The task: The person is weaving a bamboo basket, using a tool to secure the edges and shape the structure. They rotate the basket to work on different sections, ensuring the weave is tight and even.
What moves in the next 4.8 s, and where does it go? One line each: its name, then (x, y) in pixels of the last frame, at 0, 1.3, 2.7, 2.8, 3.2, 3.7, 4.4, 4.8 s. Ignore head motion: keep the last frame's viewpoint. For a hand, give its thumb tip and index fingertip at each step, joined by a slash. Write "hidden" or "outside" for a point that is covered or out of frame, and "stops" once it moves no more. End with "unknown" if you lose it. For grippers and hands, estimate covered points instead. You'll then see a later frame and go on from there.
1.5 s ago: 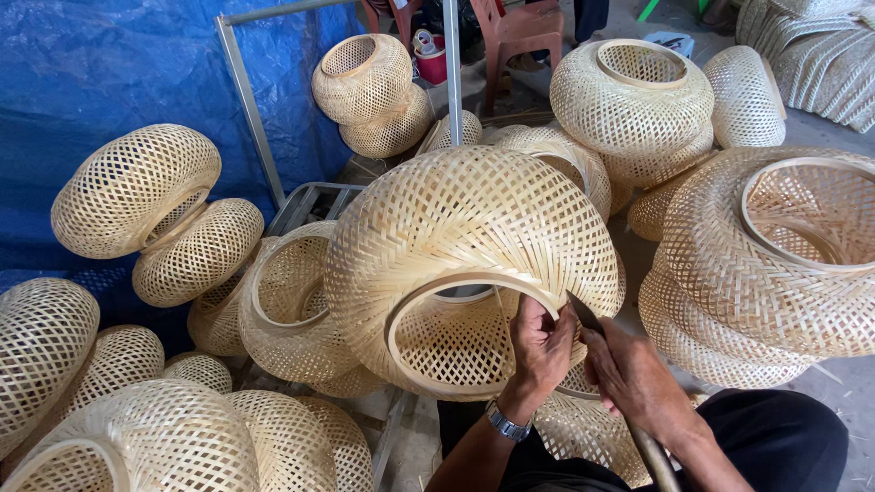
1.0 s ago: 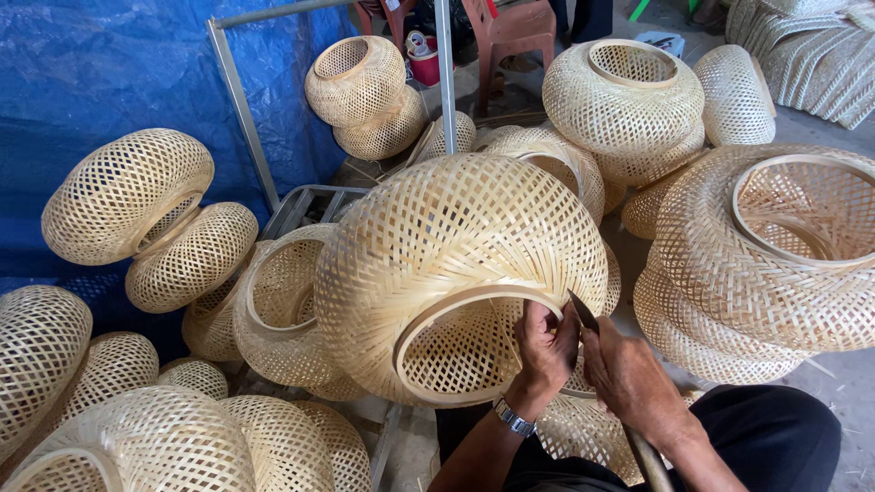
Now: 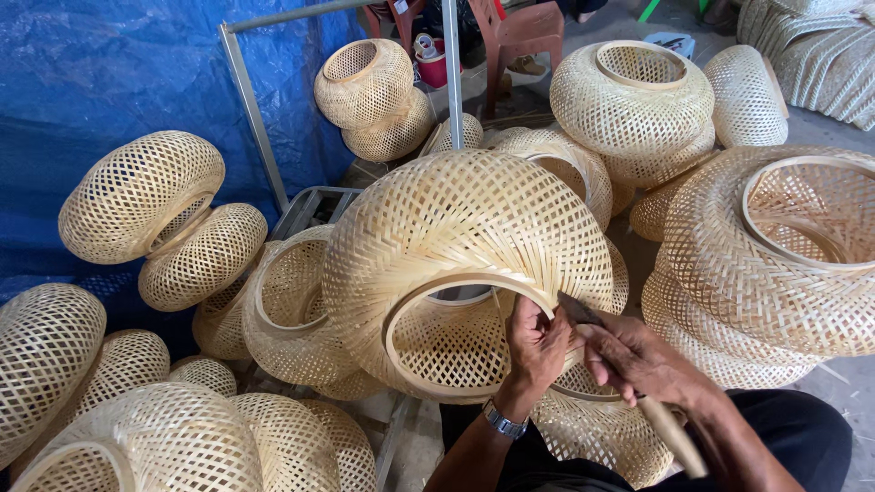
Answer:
round woven bamboo basket: (468, 273) (476, 272) (486, 261) (490, 263) (487, 264) (486, 263) (477, 272) (473, 276)
knife with wooden handle: (633, 383) (629, 346) (633, 340) (630, 341) (625, 349) (634, 393) (614, 394) (623, 395)
left hand: (566, 305)/(560, 291) (540, 294)/(536, 285) (570, 310)/(561, 277) (576, 318)/(562, 279) (554, 283)/(550, 266) (563, 301)/(550, 271) (576, 302)/(572, 288) (580, 304)/(575, 293)
right hand: (592, 332)/(577, 342) (587, 324)/(610, 282) (597, 312)/(633, 265) (590, 317)/(620, 269) (588, 322)/(615, 272) (606, 342)/(595, 330) (583, 334)/(583, 339) (590, 330)/(586, 340)

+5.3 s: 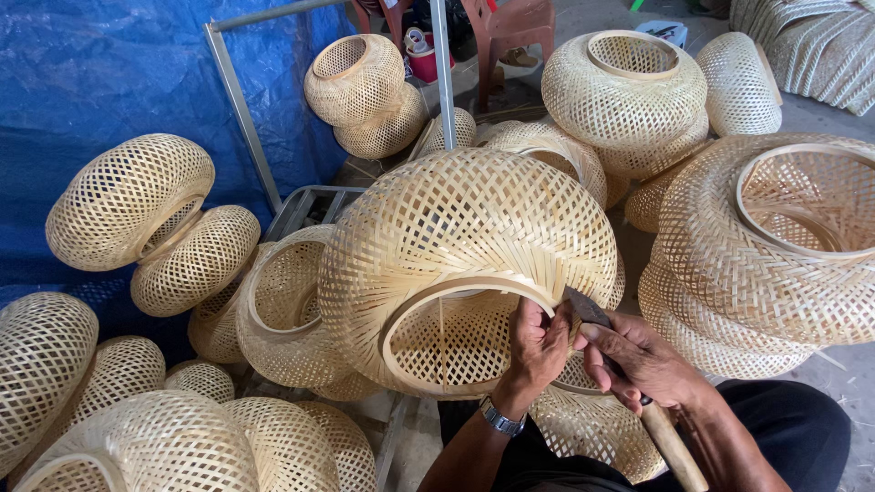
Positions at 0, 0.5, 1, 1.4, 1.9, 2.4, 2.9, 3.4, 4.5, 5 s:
round woven bamboo basket: (468, 273) (468, 271) (501, 271) (506, 277) (496, 264) (482, 265) (482, 249) (475, 253) (470, 258) (470, 258)
knife with wooden handle: (638, 394) (658, 338) (655, 356) (648, 387) (624, 393) (619, 393) (639, 398) (622, 390) (651, 363) (639, 357)
left hand: (569, 303)/(563, 287) (548, 300)/(541, 288) (547, 306)/(543, 269) (549, 267)/(549, 270) (553, 259)/(535, 214) (573, 292)/(547, 250) (560, 287)/(548, 263) (557, 288)/(547, 267) (561, 292)/(554, 277) (559, 292)/(552, 277)
right hand: (594, 324)/(581, 346) (630, 305)/(644, 273) (613, 329)/(641, 271) (612, 350)/(631, 304) (590, 352)/(616, 315) (599, 345)/(618, 319) (622, 334)/(606, 335) (589, 333)/(582, 312) (588, 325)/(591, 303) (586, 319)/(596, 312)

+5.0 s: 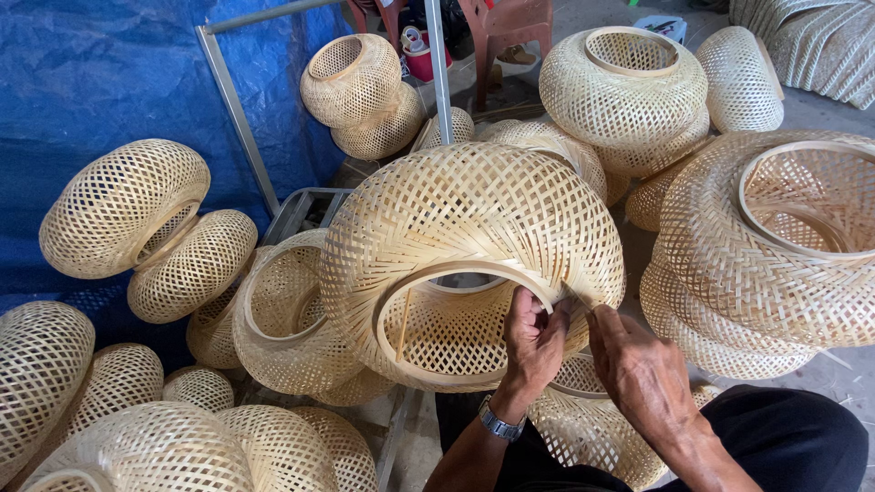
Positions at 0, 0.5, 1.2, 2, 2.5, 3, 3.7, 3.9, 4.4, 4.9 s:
knife with wooden handle: (648, 369) (647, 375) (630, 386) (639, 394) (636, 390) (623, 394) (641, 378) (645, 375) (648, 376) (633, 390)
left hand: (564, 301)/(556, 286) (561, 303)/(555, 287) (562, 301)/(555, 293) (558, 308)/(555, 306) (558, 310)/(552, 303) (558, 307)/(553, 300) (556, 315)/(551, 310) (558, 312)/(553, 305) (554, 314)/(553, 308) (550, 313)/(545, 304)
right hand: (593, 329)/(602, 322) (590, 340)/(595, 328) (587, 337)/(593, 337) (595, 337)/(578, 336) (584, 345)/(571, 317) (586, 338)/(590, 329) (599, 328)/(581, 347) (593, 324)/(580, 343) (592, 330)/(577, 343) (579, 336)/(565, 337)

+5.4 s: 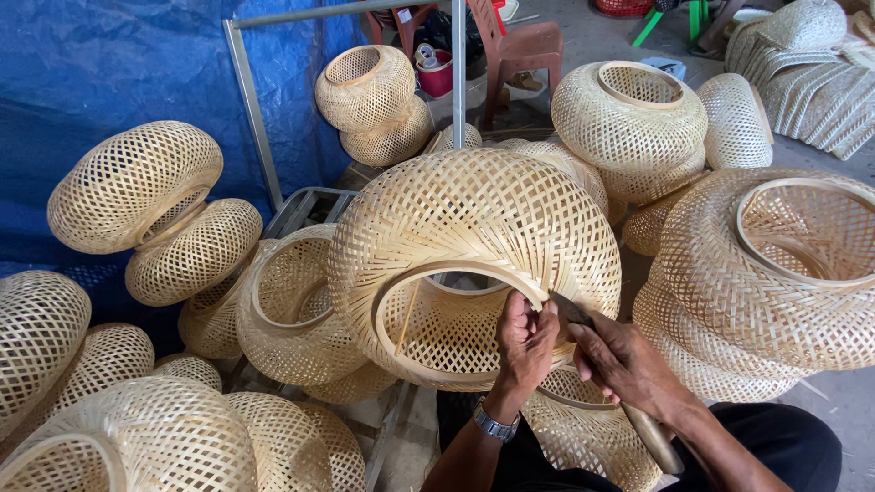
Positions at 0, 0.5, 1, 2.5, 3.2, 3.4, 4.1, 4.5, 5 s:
round woven bamboo basket: (474, 269) (475, 268) (473, 270) (478, 268) (475, 273) (476, 274) (470, 273) (475, 267) (500, 273)
knife with wooden handle: (617, 379) (623, 366) (636, 367) (642, 377) (610, 374) (610, 379) (630, 366) (630, 364) (667, 345)
left hand: (553, 305)/(547, 296) (554, 306)/(551, 298) (552, 309)/(548, 292) (538, 295)/(539, 297) (558, 302)/(552, 293) (559, 302)/(556, 291) (549, 300)/(546, 291) (521, 306)/(530, 285) (561, 315)/(561, 303)
right hand: (578, 335)/(562, 324) (579, 323)/(570, 337) (580, 337)/(566, 313) (603, 348)/(585, 317) (568, 347)/(568, 277) (571, 347)/(569, 277) (593, 333)/(590, 295) (591, 329)/(589, 290) (612, 324)/(649, 247)

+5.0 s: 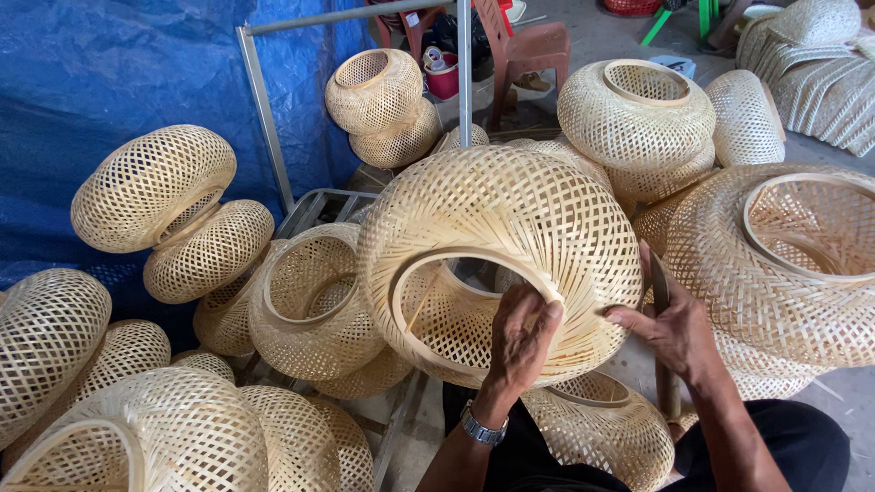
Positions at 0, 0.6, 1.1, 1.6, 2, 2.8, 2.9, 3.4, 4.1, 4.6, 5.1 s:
round woven bamboo basket: (499, 267) (494, 269) (473, 272) (475, 273) (477, 273) (477, 275) (474, 276) (455, 279) (470, 273) stops
knife with wooden handle: (664, 338) (680, 355) (636, 391) (635, 377) (636, 382) (626, 385) (625, 390) (622, 367) stops
left hand: (558, 306)/(559, 296) (569, 292)/(561, 280) (560, 289)/(550, 279) (567, 296)/(559, 277) (567, 297)/(559, 276) (571, 293)/(566, 277) (571, 293)/(566, 278) (559, 294)/(557, 287) (559, 286)/(554, 273) stops
right hand: (609, 317)/(647, 241) (662, 288)/(661, 258) (594, 335)/(574, 326) (578, 318)/(575, 323) (577, 327)/(571, 308) (582, 312)/(588, 320) (580, 310)/(586, 315) (575, 309)/(562, 292) (582, 317)/(571, 324) (577, 313)/(568, 311) (578, 312)/(567, 291)

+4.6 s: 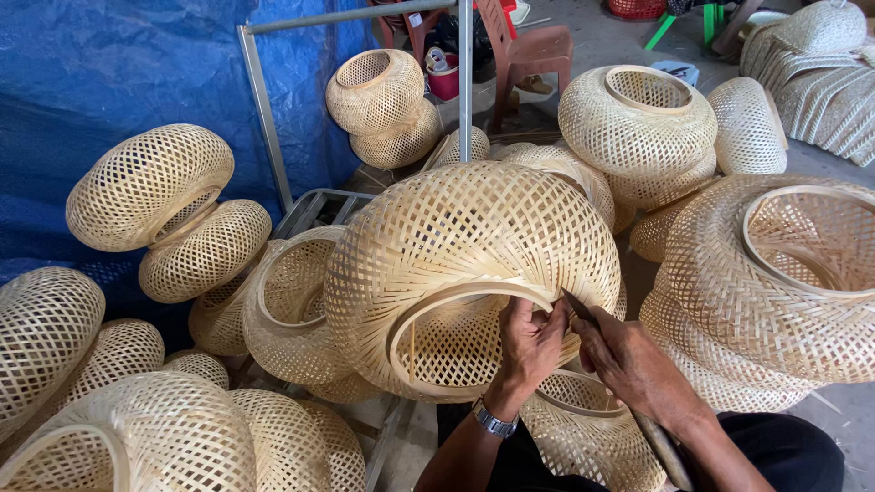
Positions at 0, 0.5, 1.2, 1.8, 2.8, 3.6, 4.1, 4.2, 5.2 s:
round woven bamboo basket: (472, 280) (473, 280) (474, 282) (471, 287) (482, 284) (497, 285) stops
knife with wooden handle: (628, 391) (628, 389) (633, 396) (622, 405) (654, 396) (651, 389) (651, 392) (650, 392) (645, 407)
left hand: (560, 301)/(556, 284) (560, 302)/(556, 286) (562, 305)/(558, 289) (566, 305)/(561, 286) (569, 315)/(564, 291) (550, 299)/(556, 310) (540, 300)/(555, 301) (540, 300)/(555, 303) (544, 296)/(552, 297)
right hand: (577, 330)/(568, 326) (578, 329)/(567, 305) (578, 332)/(567, 314) (578, 328)/(587, 334) (588, 326)/(582, 354) (583, 341)/(568, 323) (585, 341)/(565, 319) (586, 342)/(570, 318) (587, 344)/(576, 315)

